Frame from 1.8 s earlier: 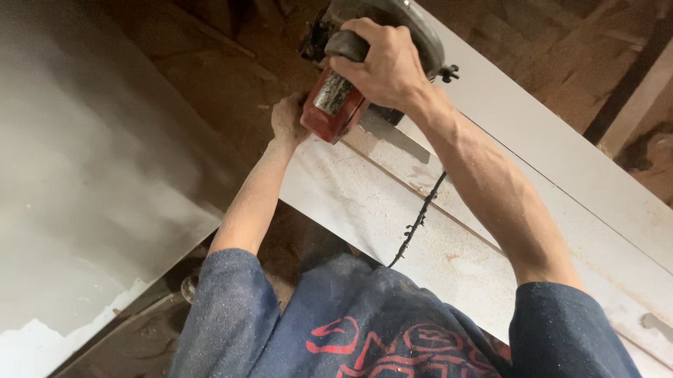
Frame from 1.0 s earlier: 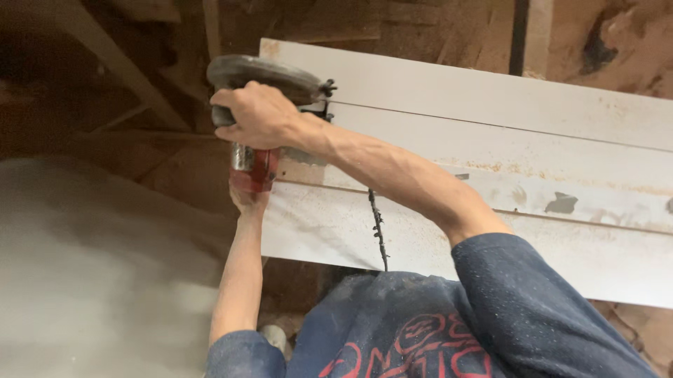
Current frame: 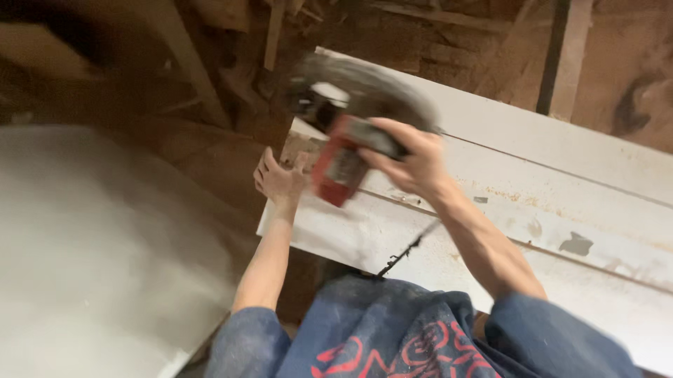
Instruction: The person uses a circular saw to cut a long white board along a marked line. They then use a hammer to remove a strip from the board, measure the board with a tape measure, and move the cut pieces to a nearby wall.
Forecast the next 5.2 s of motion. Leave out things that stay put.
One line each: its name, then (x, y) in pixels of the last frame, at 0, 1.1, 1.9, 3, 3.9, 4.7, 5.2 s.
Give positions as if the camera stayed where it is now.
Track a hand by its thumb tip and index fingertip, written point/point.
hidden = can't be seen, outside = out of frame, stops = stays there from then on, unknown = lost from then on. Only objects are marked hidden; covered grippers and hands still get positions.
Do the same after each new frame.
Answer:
red and grey circular saw: (355, 121) outside outside (443, 261) (436, 262) stops
left hand: (304, 153)/(266, 147) (406, 254)/(412, 243) (463, 343)/(464, 333) (424, 288)/(421, 281) (499, 338)/(498, 332) (315, 144)/(307, 132) (311, 145)/(303, 135)
right hand: (366, 156)/(371, 124) outside (485, 371)/(496, 373) (431, 253)/(439, 248) (528, 326)/(529, 321) (321, 144)/(332, 151) (322, 143)/(328, 155)

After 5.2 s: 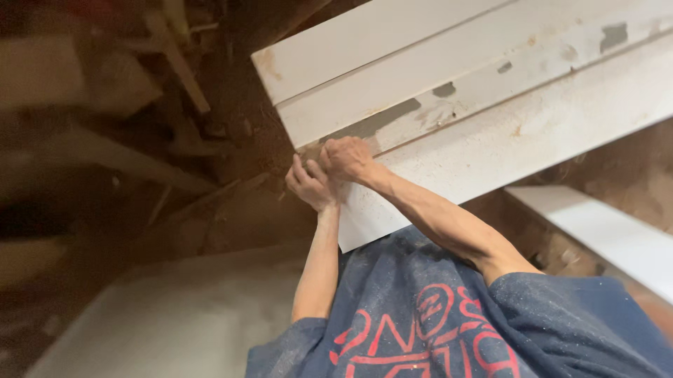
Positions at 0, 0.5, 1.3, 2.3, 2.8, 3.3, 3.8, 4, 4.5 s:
black claw hammer: (499, 174) (499, 174) (499, 174) (478, 188) (606, 205) outside (326, 121) (304, 123) (306, 134)
left hand: (311, 159)/(296, 156) (383, 149)/(373, 137) (535, 196)/(523, 200) (484, 192)/(475, 196) (558, 193)/(550, 194) (490, 149)/(482, 147) (351, 138)/(308, 150) (353, 138)/(311, 148) (364, 138)/(309, 146)
right hand: (320, 149)/(333, 154) (443, 146)/(438, 153) (513, 197)/(509, 199) (471, 195)/(469, 196) (580, 203)/(574, 207) (640, 116)/(641, 116) (318, 136)/(328, 126) (300, 137)/(310, 119) (282, 135)/(293, 129)

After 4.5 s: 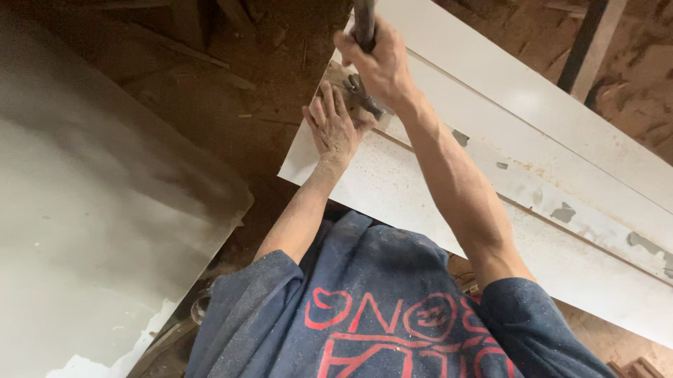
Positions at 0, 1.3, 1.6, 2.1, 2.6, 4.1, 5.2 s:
black claw hammer: (363, 55) (403, 108) (497, 146) (490, 218) (462, 229) (290, 64) outside
left hand: (374, 124)/(332, 87) (371, 130)/(334, 95) (366, 130)/(332, 93) (415, 170)/(426, 163) (405, 179)/(410, 175) outside (450, 282)/(457, 277)
right hand: (343, 37)/(353, 45) (494, 101)/(488, 128) (555, 138)/(548, 161) (558, 227)/(543, 247) (527, 214)/(515, 238) (355, 60)/(338, 77) outside

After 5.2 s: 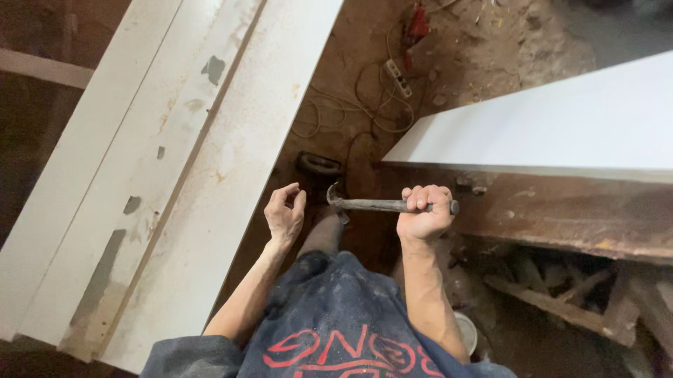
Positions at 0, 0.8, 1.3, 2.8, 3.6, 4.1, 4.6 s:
black claw hammer: (387, 205) outside outside outside outside outside outside
left hand: (302, 190)/(296, 182) (335, 3)/(328, 2) outside outside outside outside outside
right hand: (434, 189)/(435, 203) outside outside outside outside outside outside

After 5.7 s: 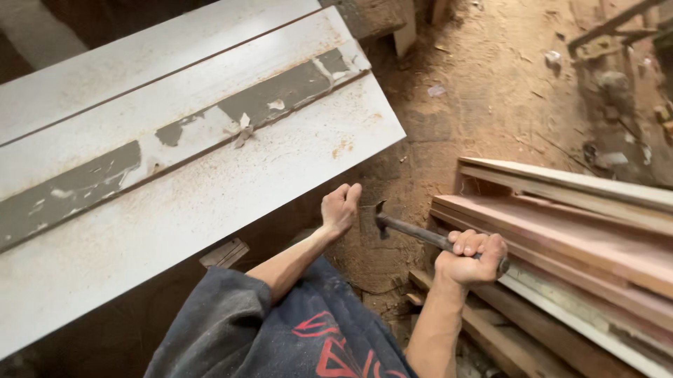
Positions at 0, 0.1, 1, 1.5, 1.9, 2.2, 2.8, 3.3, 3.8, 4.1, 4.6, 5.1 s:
black claw hammer: (431, 237) (447, 204) outside outside outside outside (361, 55) outside (371, 15) outside stops
long grey strip with peeling white paint: (173, 142) (173, 142) (173, 142) (173, 142) (173, 142) (173, 142) (173, 142) (173, 142) (173, 142) (173, 142) (173, 142) (278, 86)
left hand: (355, 187)/(349, 205) (363, 165)/(357, 183) (339, 78)/(320, 104) (338, 79)/(321, 104) (338, 80)/(322, 103) (337, 81)/(322, 104) (336, 90)/(320, 109) (342, 82)/(339, 102) (368, 60)/(359, 57) (382, 27)/(371, 28) (383, 12)/(366, 23) (362, 79)/(358, 88)
right hand: (500, 240)/(482, 256) (512, 195)/(496, 215) outside outside outside outside (337, 76)/(338, 64) outside outside outside/(392, 10) (385, 17)/(381, 18) (380, 70)/(357, 37)

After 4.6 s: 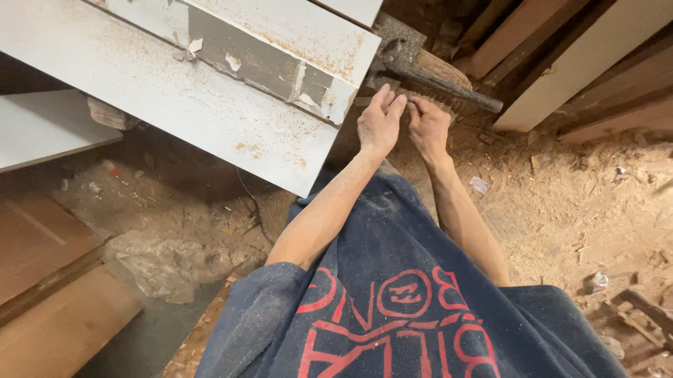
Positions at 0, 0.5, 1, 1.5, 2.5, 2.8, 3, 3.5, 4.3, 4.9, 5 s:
long grey strip with peeling white paint: (231, 50) (198, 64) (58, 49) outside (6, 217) (29, 200) outside outside outside outside outside
left hand: (402, 99)/(389, 87) (317, 126)/(316, 126) (299, 130)/(302, 129) (240, 172)/(234, 147) (213, 308)/(203, 287) (133, 318)/(116, 317) (35, 239)/(23, 244) (18, 186)/(20, 190) (46, 195)/(43, 202) (60, 239)/(58, 253) (72, 252)/(73, 265)
right hand: (410, 103)/(411, 98) (336, 138)/(339, 93) (324, 125)/(323, 69) (273, 227)/(282, 189) (17, 172)/(58, 172) (50, 206)/(51, 174) (66, 229)/(63, 195) (24, 138)/(44, 131) outside outside outside

